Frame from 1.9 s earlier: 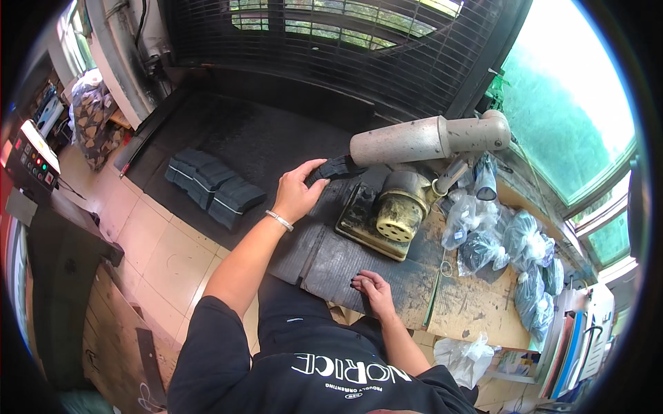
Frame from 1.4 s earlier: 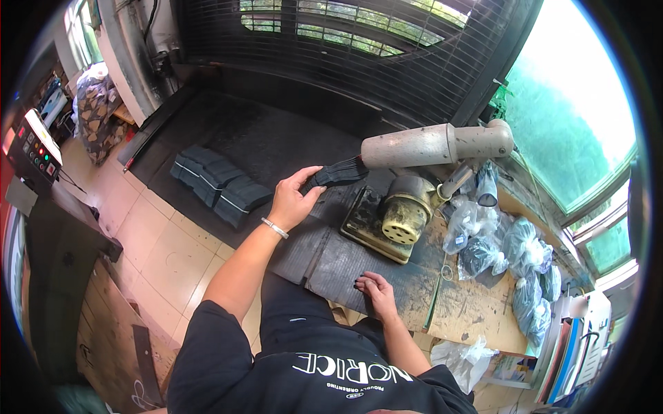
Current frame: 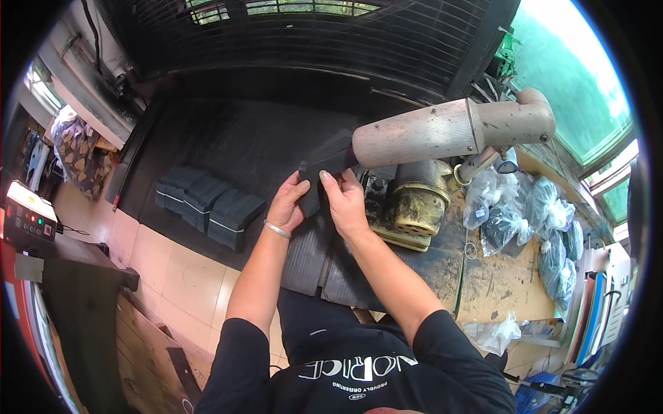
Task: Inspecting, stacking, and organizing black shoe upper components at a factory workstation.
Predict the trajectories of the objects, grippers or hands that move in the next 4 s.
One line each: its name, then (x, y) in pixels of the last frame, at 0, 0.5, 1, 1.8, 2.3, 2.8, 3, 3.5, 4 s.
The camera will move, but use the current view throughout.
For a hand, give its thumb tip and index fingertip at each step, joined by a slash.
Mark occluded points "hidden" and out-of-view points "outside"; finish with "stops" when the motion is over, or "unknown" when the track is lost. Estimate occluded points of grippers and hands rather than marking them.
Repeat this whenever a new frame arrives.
stack of curved black shoe pieces: (324, 166) (332, 182) (323, 162) (359, 250) (361, 242) (362, 249) (341, 240) (328, 208) (342, 141)
left hand: (307, 183)/(312, 166) (311, 199)/(317, 181) (307, 183)/(313, 167) (364, 266)/(360, 239) (363, 262)/(365, 256) (350, 252)/(350, 252) (337, 258)/(340, 241) (326, 226)/(329, 214) (345, 162)/(349, 151)
right hand: (325, 175)/(322, 166) (329, 194)/(328, 184) (322, 176)/(321, 166) (373, 267)/(371, 246) (374, 266)/(380, 241) (386, 265)/(386, 249) (373, 255)/(371, 238) (356, 240)/(363, 216) (382, 277)/(379, 271)

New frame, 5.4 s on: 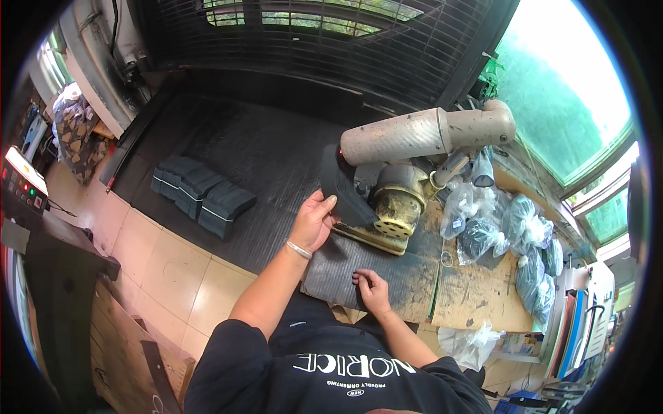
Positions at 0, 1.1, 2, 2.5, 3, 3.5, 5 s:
stack of curved black shoe pieces: (340, 193) (337, 176) (332, 162) (331, 170) (324, 188) (325, 182) (330, 235)
left hand: (332, 198)/(338, 189) (328, 182)/(335, 174) (325, 169)/(329, 161) (321, 177)/(327, 168) (313, 198)/(320, 188) (313, 192)/(320, 184) (319, 240)/(325, 230)

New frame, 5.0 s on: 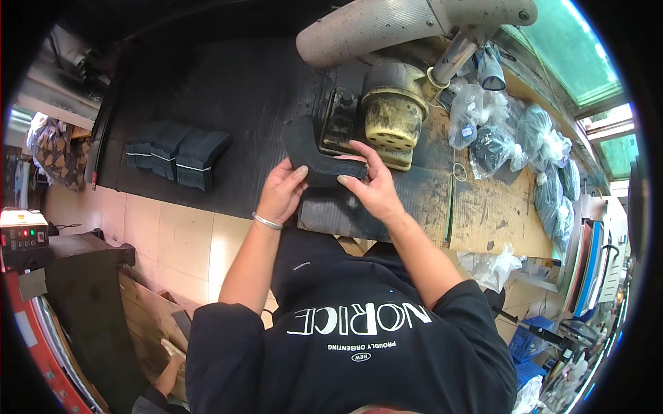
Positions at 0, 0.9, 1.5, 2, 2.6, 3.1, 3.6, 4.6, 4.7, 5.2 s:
stack of curved black shoe pieces: (316, 160) (269, 49) (262, 50) (263, 57) (252, 67) (286, 61) (262, 73) (249, 69) (258, 56) (266, 61)
left hand: (304, 169)/(309, 156) (287, 70)/(279, 62) (277, 76)/(265, 61) (277, 79)/(269, 73) (269, 89)/(260, 82) (298, 86)/(293, 72) (271, 97)/(264, 84) (262, 91)/(253, 85) (276, 75)/(268, 76) (278, 82)/(271, 72)
right hand: (343, 180)/(349, 144) (351, 206)/(348, 187) stops

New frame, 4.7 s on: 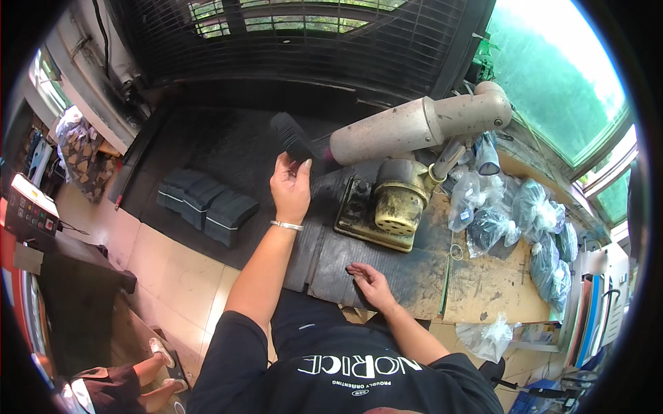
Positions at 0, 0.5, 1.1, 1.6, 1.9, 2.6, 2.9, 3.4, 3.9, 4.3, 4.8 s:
stack of curved black shoe pieces: (297, 141) (302, 146) (344, 199) (337, 255) (329, 259) (395, 270) (396, 274) (436, 277) (459, 333) (484, 353) (501, 337)
white rubber band: (456, 252) (456, 252) (456, 252) (456, 252) (456, 252) (459, 252) (460, 253) (486, 302) (509, 359) (489, 373) (488, 369)
left hand: (310, 161)/(303, 160) (310, 166)/(306, 156) (325, 196)/(327, 183) (336, 271)/(340, 252) (334, 277)/(333, 253) (380, 282)/(383, 267) (389, 271)/(397, 262) (432, 277)/(440, 270) (451, 325)/(462, 317) (476, 344)/(490, 337) (491, 337)/(489, 335)
right hand: (356, 277)/(353, 266) (357, 276)/(352, 266) (358, 280)/(354, 267) (349, 278)/(351, 252) (342, 281)/(345, 256) (388, 292)/(390, 274) (443, 252)/(446, 248) (437, 275)/(433, 272) (489, 350)/(486, 344) (478, 362)/(472, 351) (498, 337)/(494, 330)

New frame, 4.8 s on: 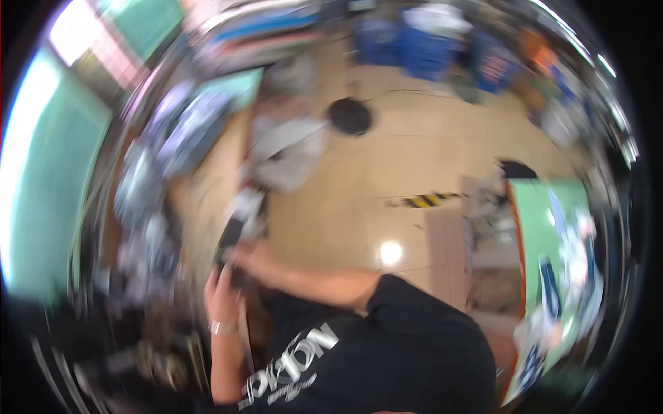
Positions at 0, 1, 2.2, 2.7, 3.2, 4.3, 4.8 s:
stack of curved black shoe pieces: (229, 243) (188, 323) (207, 365) (208, 385) (224, 404) outside outside
white rubber band: (234, 299) (192, 381) (200, 368) (209, 387) (227, 407) outside outside
left hand: (227, 267)/(230, 261) (200, 329)/(193, 324) (227, 363)/(215, 355) (224, 376)/(210, 378) (237, 399)/(226, 400) outside outside
right hand: (228, 252)/(227, 252) (244, 376)/(213, 377) (225, 365)/(189, 352) (216, 375)/(204, 377) (231, 385)/(220, 386) (246, 366)/(240, 365) (180, 265)/(178, 244)

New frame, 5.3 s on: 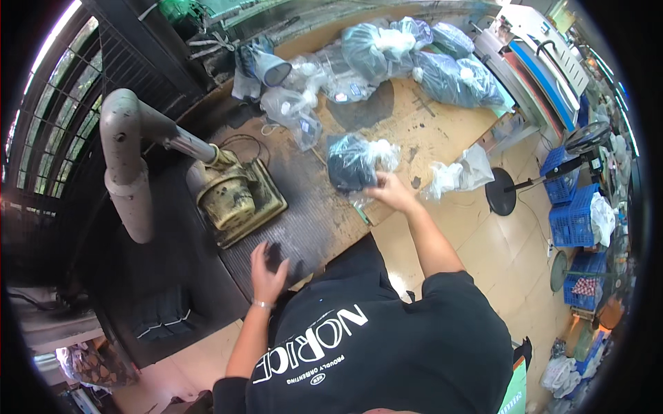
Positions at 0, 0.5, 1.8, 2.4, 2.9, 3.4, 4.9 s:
clear plastic bag of black pieces: (354, 164) (342, 186) (330, 227) (336, 230) (335, 226) (340, 217) (326, 222)
left hand: (286, 262)/(266, 242) (337, 204)/(295, 177) (315, 207)/(315, 199) (316, 219)/(324, 210) (308, 215)/(313, 206) (324, 223)/(319, 217) (312, 184)/(308, 166)
right hand: (365, 191)/(362, 182) (359, 216)/(361, 201) (328, 208)/(322, 197) (331, 220)/(324, 213) (331, 210)/(320, 204) (346, 197)/(339, 198) (322, 195)/(318, 184)

